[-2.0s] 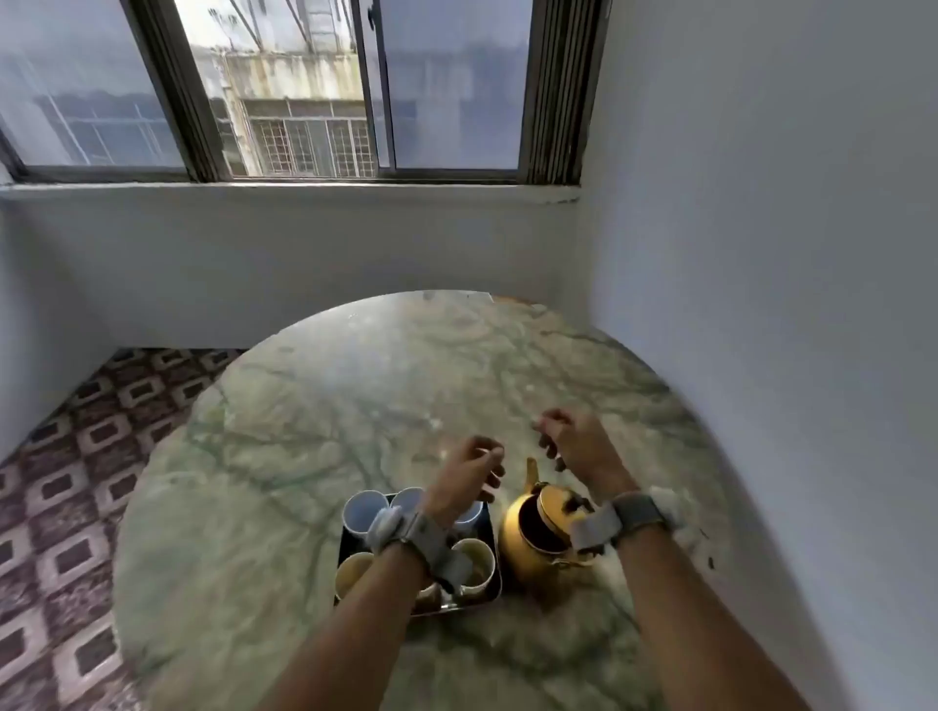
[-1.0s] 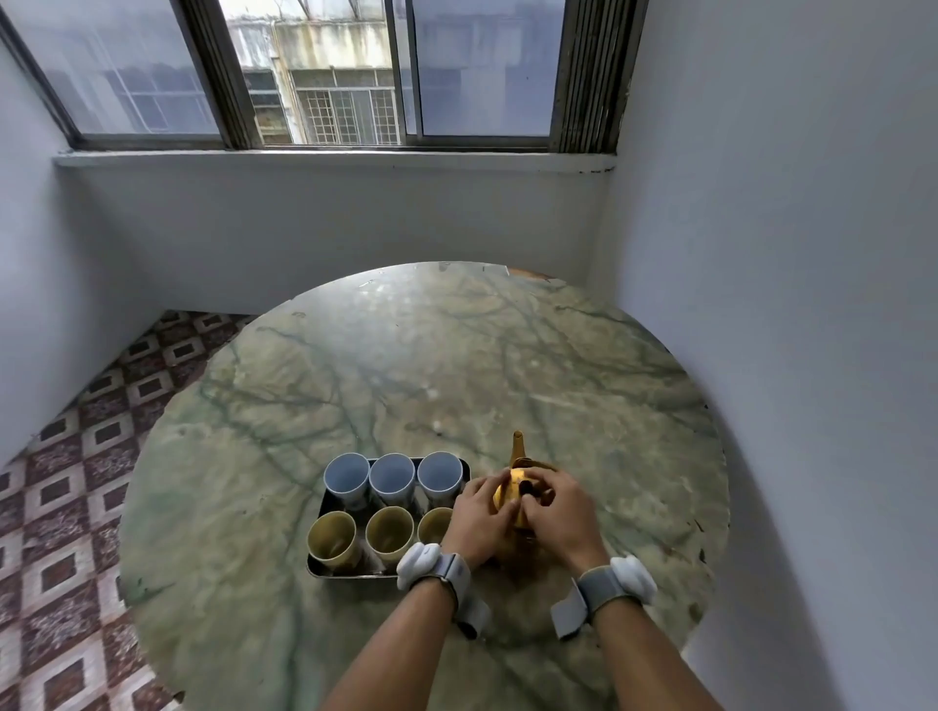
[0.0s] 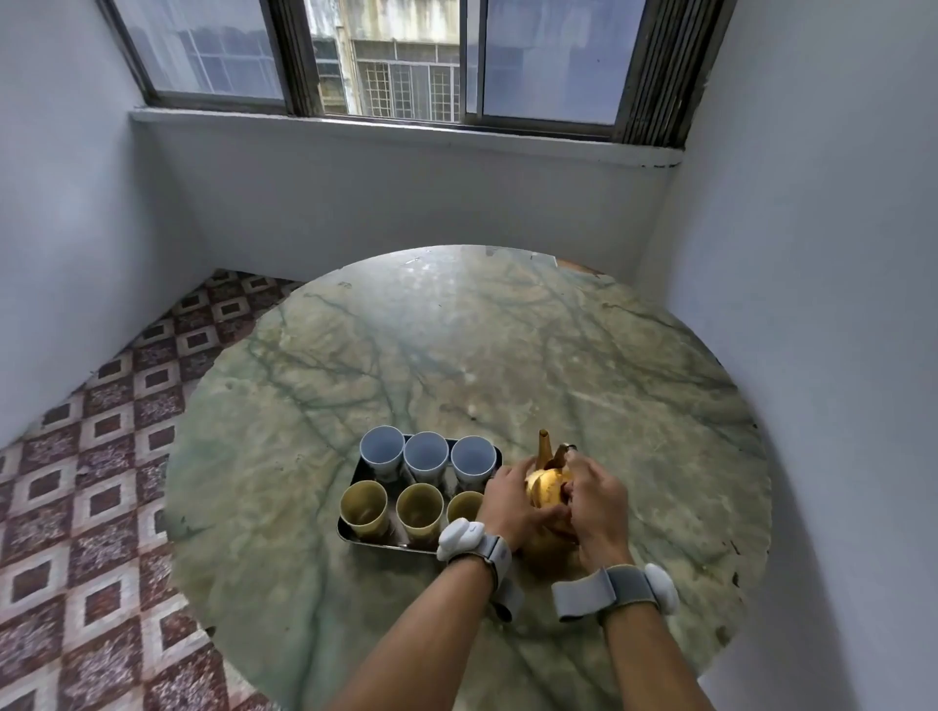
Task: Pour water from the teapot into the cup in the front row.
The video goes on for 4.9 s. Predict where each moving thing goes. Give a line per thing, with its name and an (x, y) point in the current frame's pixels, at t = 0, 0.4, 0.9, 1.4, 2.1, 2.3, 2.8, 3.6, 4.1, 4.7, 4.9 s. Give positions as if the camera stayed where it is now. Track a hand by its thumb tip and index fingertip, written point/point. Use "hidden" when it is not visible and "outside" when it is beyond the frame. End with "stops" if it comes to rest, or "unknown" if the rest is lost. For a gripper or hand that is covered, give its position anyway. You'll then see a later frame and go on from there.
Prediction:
golden metal teapot: (548, 503) (567, 510) (543, 506) (549, 504) (554, 500) (554, 499) (558, 498) (558, 497) (555, 505) (551, 508) (548, 512)
left hand: (564, 510)/(530, 457) (589, 503)/(534, 466) (573, 485)/(528, 464) (573, 484)/(528, 463) (581, 474)/(520, 455) (585, 473)/(522, 454) (589, 475)/(528, 453) (591, 473)/(529, 454) (598, 483)/(530, 460) (591, 488)/(527, 473) (587, 495)/(527, 478)
right hand: (572, 450)/(551, 466) (561, 431)/(563, 443) (525, 422)/(534, 430) (526, 417)/(536, 425) (528, 413)/(537, 422) (527, 412)/(536, 422) (531, 408)/(540, 418) (529, 410)/(541, 417) (528, 419)/(540, 425) (524, 425)/(534, 438) (520, 431)/(530, 442)

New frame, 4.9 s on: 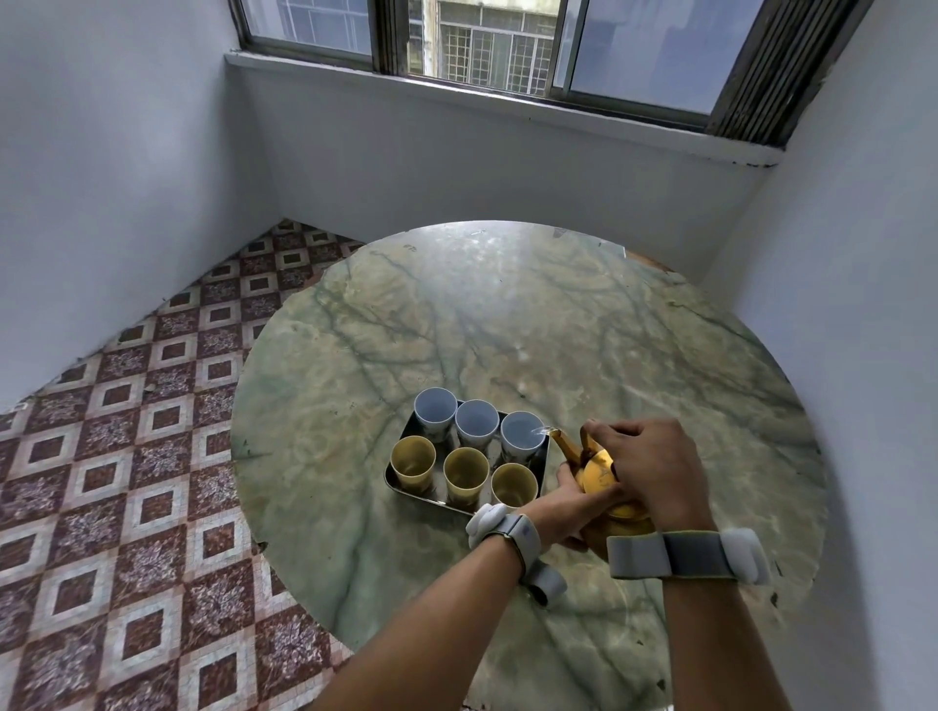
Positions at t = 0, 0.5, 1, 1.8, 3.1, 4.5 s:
golden metal teapot: (610, 495) (600, 496) (588, 448) (545, 464) (541, 469) (539, 472)
left hand: (651, 487)/(577, 463) (637, 480)/(554, 448) (623, 436)/(550, 401) (569, 451)/(520, 440) stops
right hand: (590, 413)/(596, 426) (602, 407)/(604, 423) (586, 350)/(588, 366) (518, 376)/(531, 392) stops

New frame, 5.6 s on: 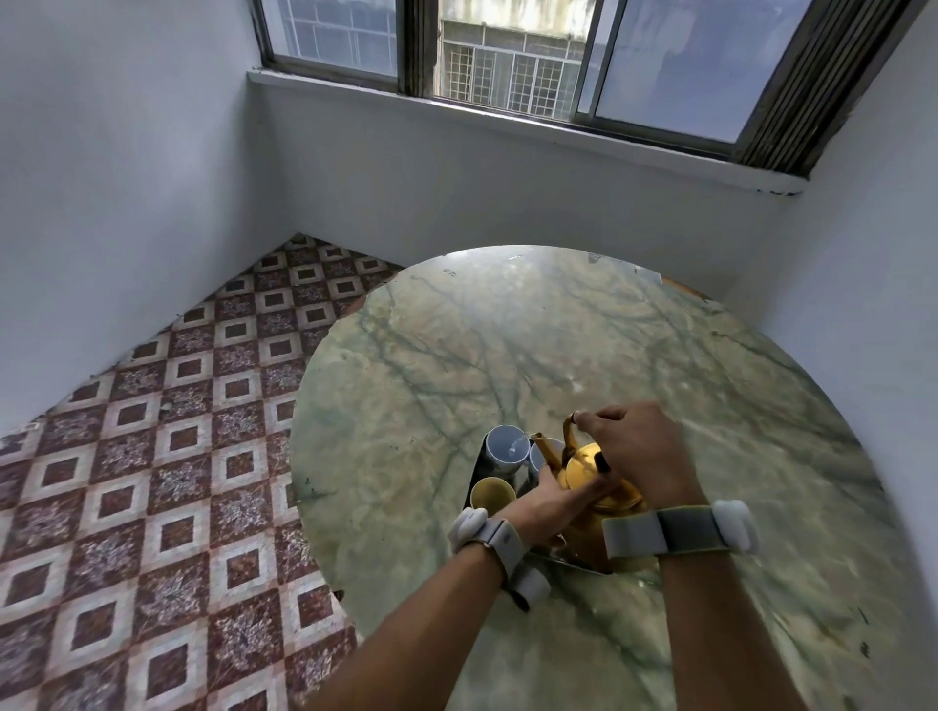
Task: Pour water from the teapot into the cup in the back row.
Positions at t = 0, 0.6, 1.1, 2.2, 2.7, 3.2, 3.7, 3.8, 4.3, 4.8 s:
golden metal teapot: (594, 497) (595, 501) (597, 501) (602, 502) (601, 503) (602, 506) (619, 478) (626, 474) (618, 552) (601, 574)
left hand: (627, 475)/(562, 462) (625, 479)/(565, 474) (630, 476)/(570, 476) (634, 477)/(571, 477) (634, 475)/(568, 477) (634, 478)/(569, 477) (651, 464)/(567, 427) (655, 459)/(568, 425) (646, 524)/(550, 507) (629, 553)/(551, 530)
right hand: (575, 409)/(577, 420) (568, 414)/(570, 426) (573, 411)/(575, 425) (577, 414)/(579, 428) (576, 412)/(577, 426) (577, 413)/(578, 426) (613, 387)/(610, 398) (622, 386)/(615, 388) (595, 462)/(584, 464) (567, 474)/(557, 478)

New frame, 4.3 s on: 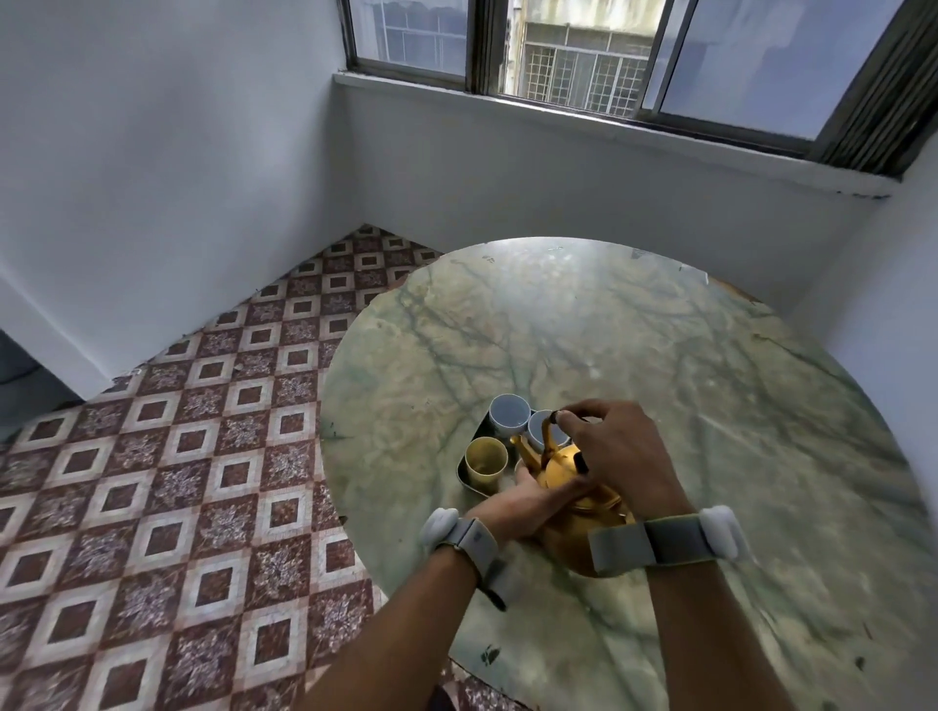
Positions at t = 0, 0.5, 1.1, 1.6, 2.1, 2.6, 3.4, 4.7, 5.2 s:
golden metal teapot: (577, 500) (558, 516) (537, 527) (528, 524) (531, 526) (530, 528) (525, 521) (570, 522) (569, 541)
left hand: (604, 474)/(535, 465) (577, 492)/(532, 485) (558, 505)/(530, 505) (546, 499)/(529, 509) (548, 502)/(531, 511) (549, 503)/(531, 512) (540, 493)/(529, 501) (588, 493)/(560, 485) (590, 512)/(578, 528)
right hand: (559, 410)/(551, 413) (536, 422)/(529, 426) (525, 428)/(521, 435) (517, 424)/(513, 428) (517, 423)/(516, 430) (515, 424)/(515, 431) (513, 416)/(514, 423) (571, 415)/(572, 425) (567, 432)/(571, 439)

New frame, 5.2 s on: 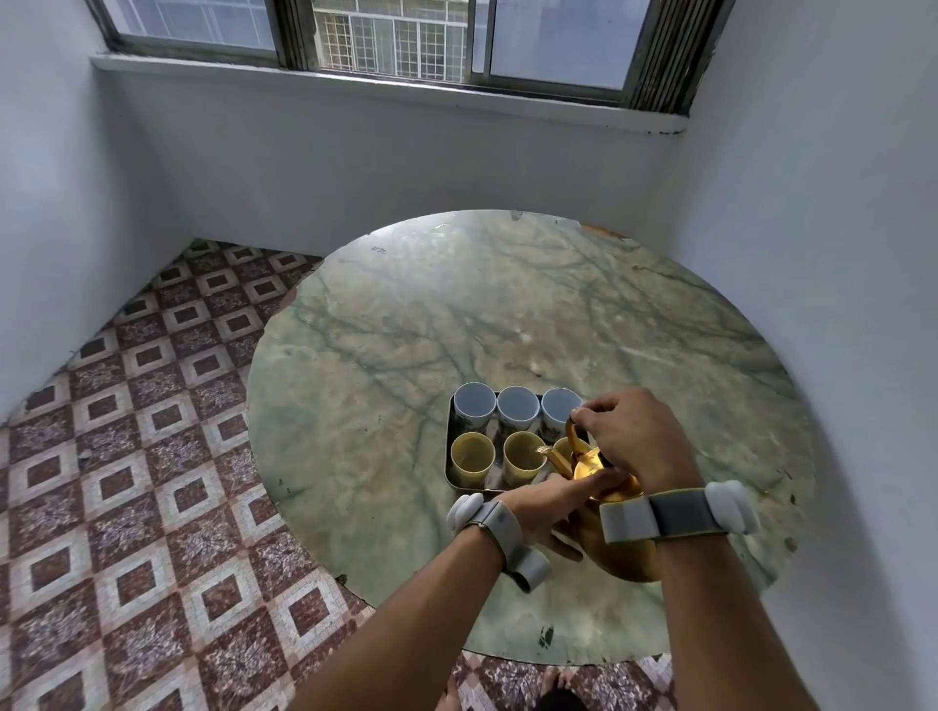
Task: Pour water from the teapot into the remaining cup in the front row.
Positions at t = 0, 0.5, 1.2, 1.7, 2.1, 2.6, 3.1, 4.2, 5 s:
golden metal teapot: (611, 504) (612, 506) (611, 503) (612, 506) (612, 508) (612, 510) (612, 516) (660, 507) (658, 501)
left hand: (638, 472)/(597, 488) (638, 465)/(604, 493) (637, 464)/(606, 492) (639, 462)/(610, 494) (639, 467)/(609, 499) (640, 468)/(607, 502) (639, 477)/(608, 509) (690, 469)/(622, 482) (687, 455)/(660, 496)
right hand: (575, 405)/(575, 409) (574, 404)/(576, 409) (573, 400)/(577, 405) (573, 403)/(576, 410) (571, 404)/(577, 412) (572, 406)/(574, 415) (572, 408)/(575, 415) (636, 397)/(639, 403) (620, 394)/(622, 404)

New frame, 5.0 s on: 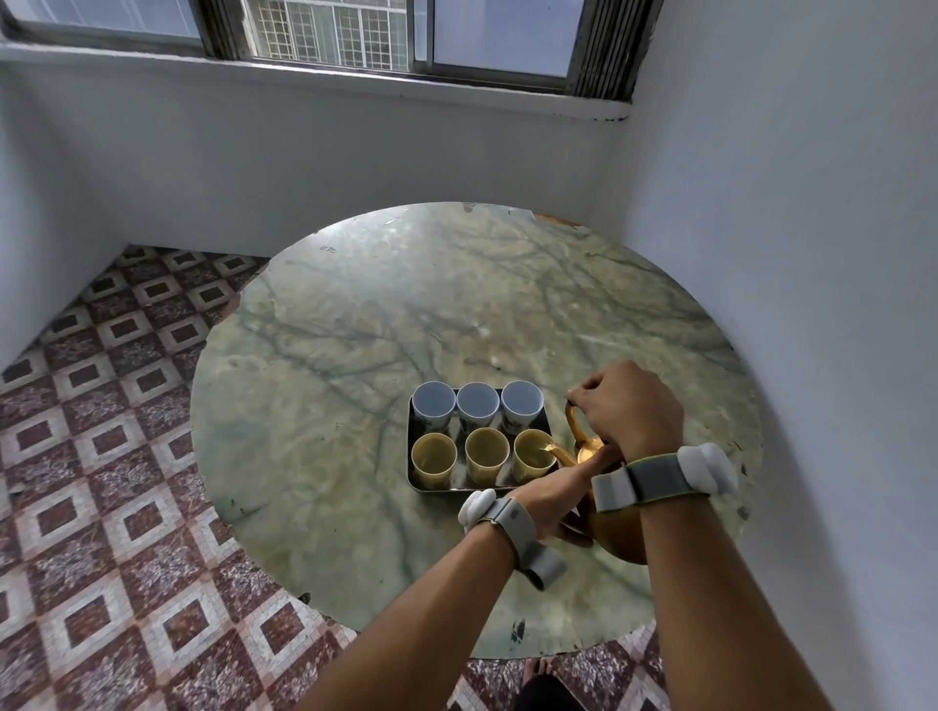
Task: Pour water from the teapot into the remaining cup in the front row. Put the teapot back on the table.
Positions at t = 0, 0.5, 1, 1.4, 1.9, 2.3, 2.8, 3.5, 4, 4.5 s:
golden metal teapot: (614, 490) (612, 483) (614, 483) (615, 483) (614, 487) (617, 487) (619, 495) (628, 428) (615, 412) (612, 424)
left hand: (636, 446)/(618, 483) (633, 425)/(627, 483) (643, 433)/(626, 483) (612, 449)/(618, 482) (608, 448)/(619, 484) (636, 448)/(633, 491) (642, 459)/(622, 500) (678, 408)/(588, 387) (625, 422)/(590, 398) (621, 437)/(589, 412)
right hand: (573, 385)/(577, 395) (568, 382)/(577, 395) (570, 381)/(582, 395) (569, 382)/(582, 396) (564, 388)/(577, 401) (577, 383)/(581, 392) (584, 389)/(588, 400) (655, 338)/(647, 346) (642, 360)/(634, 364) (638, 381)/(635, 382)

